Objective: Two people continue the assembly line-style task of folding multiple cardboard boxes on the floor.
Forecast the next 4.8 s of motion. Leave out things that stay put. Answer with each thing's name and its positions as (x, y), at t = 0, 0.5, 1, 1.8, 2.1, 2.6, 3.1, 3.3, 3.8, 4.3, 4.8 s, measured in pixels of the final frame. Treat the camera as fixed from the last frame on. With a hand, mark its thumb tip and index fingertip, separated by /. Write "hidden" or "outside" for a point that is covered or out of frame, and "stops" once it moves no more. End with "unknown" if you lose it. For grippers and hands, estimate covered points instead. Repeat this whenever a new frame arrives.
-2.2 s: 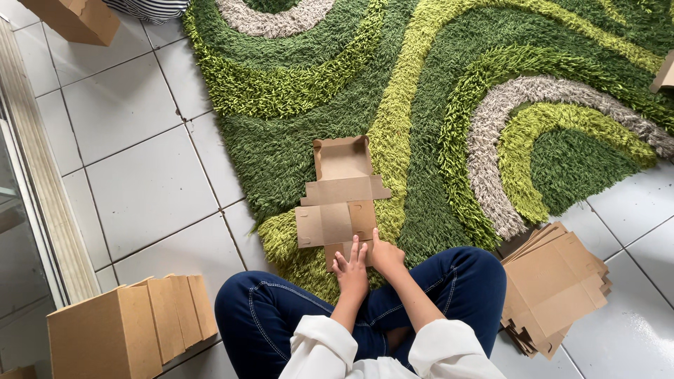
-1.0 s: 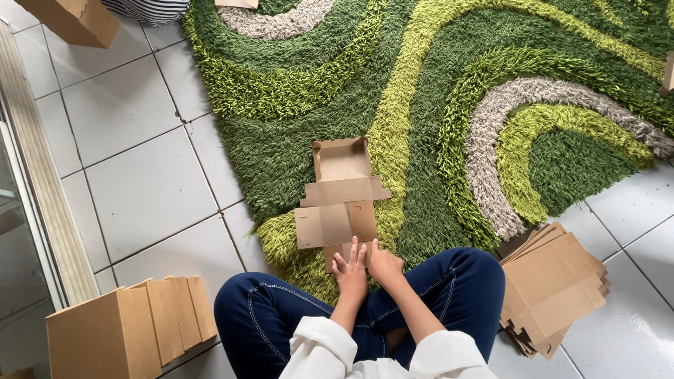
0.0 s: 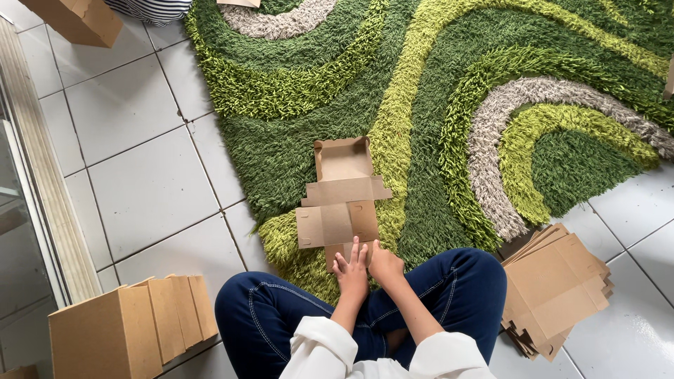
left hand: (358, 272)/(365, 247) (359, 273)/(364, 247) (359, 262)/(358, 249) (336, 264)/(325, 254) (321, 260)/(303, 256) (321, 259)/(304, 253) (331, 262)/(329, 238) (338, 264)/(337, 240) (346, 264)/(340, 242) (350, 267)/(341, 244) (355, 271)/(341, 245)
right hand: (378, 258)/(378, 242) (368, 248)/(371, 233) (360, 259)/(361, 232) (345, 267)/(360, 235) unknown

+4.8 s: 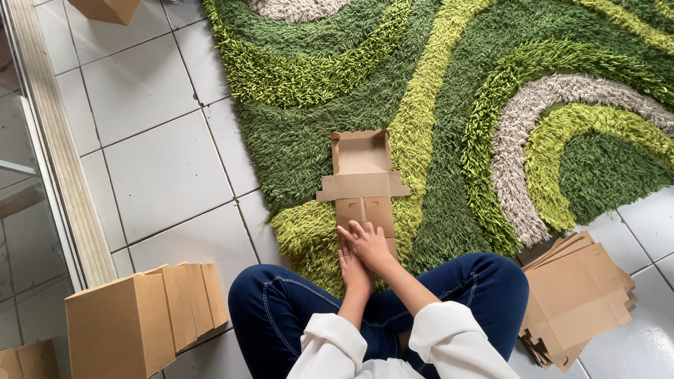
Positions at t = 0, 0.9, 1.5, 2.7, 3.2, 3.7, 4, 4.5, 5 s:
left hand: (368, 266)/(354, 239) (371, 263)/(356, 242) (370, 263)/(358, 241) (367, 268)/(357, 244) (300, 287)/(294, 263) (292, 293)/(288, 269) (314, 290)/(310, 266) (368, 264)/(361, 244) (360, 277)/(355, 253)
right hand: (363, 243)/(352, 218) (345, 239)/(338, 214) (346, 225)/(337, 204) (344, 238)/(339, 216) (346, 241)/(341, 226) (340, 252)/(340, 232) (342, 252)/(340, 234) (340, 250)/(337, 220) (347, 220)/(335, 203)

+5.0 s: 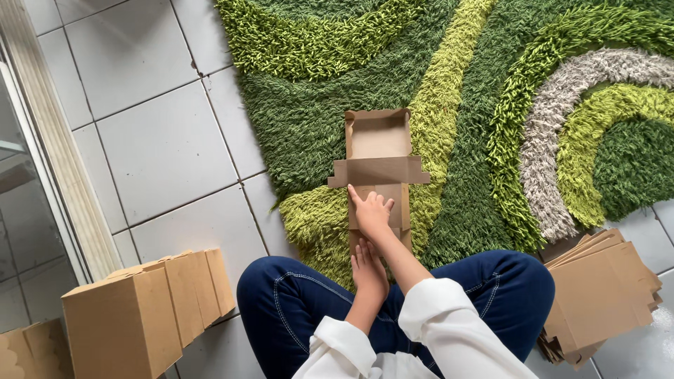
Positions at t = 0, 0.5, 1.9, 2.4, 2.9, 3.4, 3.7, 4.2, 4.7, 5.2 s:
left hand: (375, 268)/(369, 242) (380, 275)/(373, 252) (381, 275)/(375, 252) (380, 274)/(372, 253) (380, 271)/(371, 252) (376, 276)/(370, 252) (371, 280)/(368, 253) (371, 278)/(368, 246) (379, 271)/(386, 240) (381, 256)/(390, 242)
right hand: (361, 206)/(349, 188) (364, 228)/(349, 208) (356, 239)/(350, 215) (358, 224)/(349, 197) (358, 226)/(351, 203) (362, 251)/(358, 224) (366, 245)/(358, 225) (432, 234)/(428, 211) (405, 251)/(391, 225) (404, 253)/(390, 227)

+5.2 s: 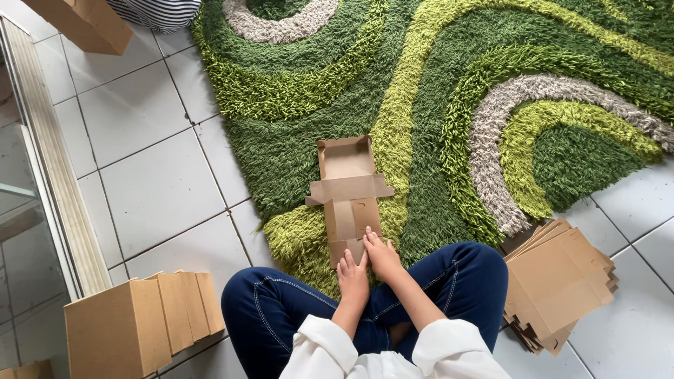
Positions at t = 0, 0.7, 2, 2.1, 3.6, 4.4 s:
right hand: (380, 260)/(365, 237) (375, 257)/(364, 240) (376, 256)/(379, 258) (375, 256)/(380, 257) (372, 233)/(373, 230) (371, 248)/(378, 241)

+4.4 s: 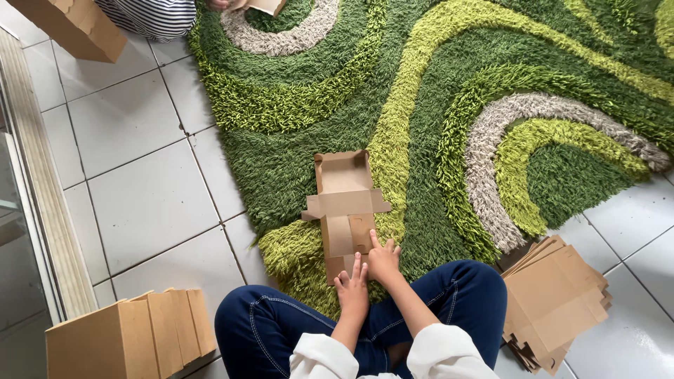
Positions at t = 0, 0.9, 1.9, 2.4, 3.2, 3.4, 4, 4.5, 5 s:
right hand: (367, 266)/(375, 259) (377, 286)/(377, 281) (375, 294)/(376, 291) (375, 294)/(376, 291) (373, 294)/(377, 292) (375, 293)/(377, 293) (393, 231)/(391, 215) (385, 220)/(386, 199) (377, 232)/(364, 205)

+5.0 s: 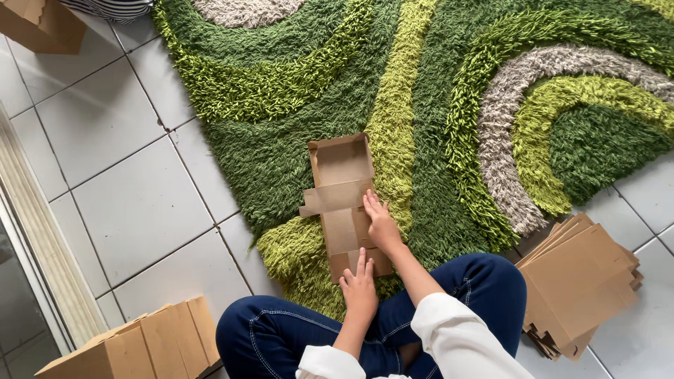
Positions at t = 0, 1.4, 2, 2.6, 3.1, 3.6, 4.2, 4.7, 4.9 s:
right hand: (380, 224)/(365, 195) (374, 212)/(368, 188) (377, 221)/(370, 199) (382, 233)/(369, 205) (373, 243)/(371, 209) (376, 255)/(374, 227) (374, 263)/(378, 244) (383, 284)/(381, 268) (382, 291)/(383, 292)

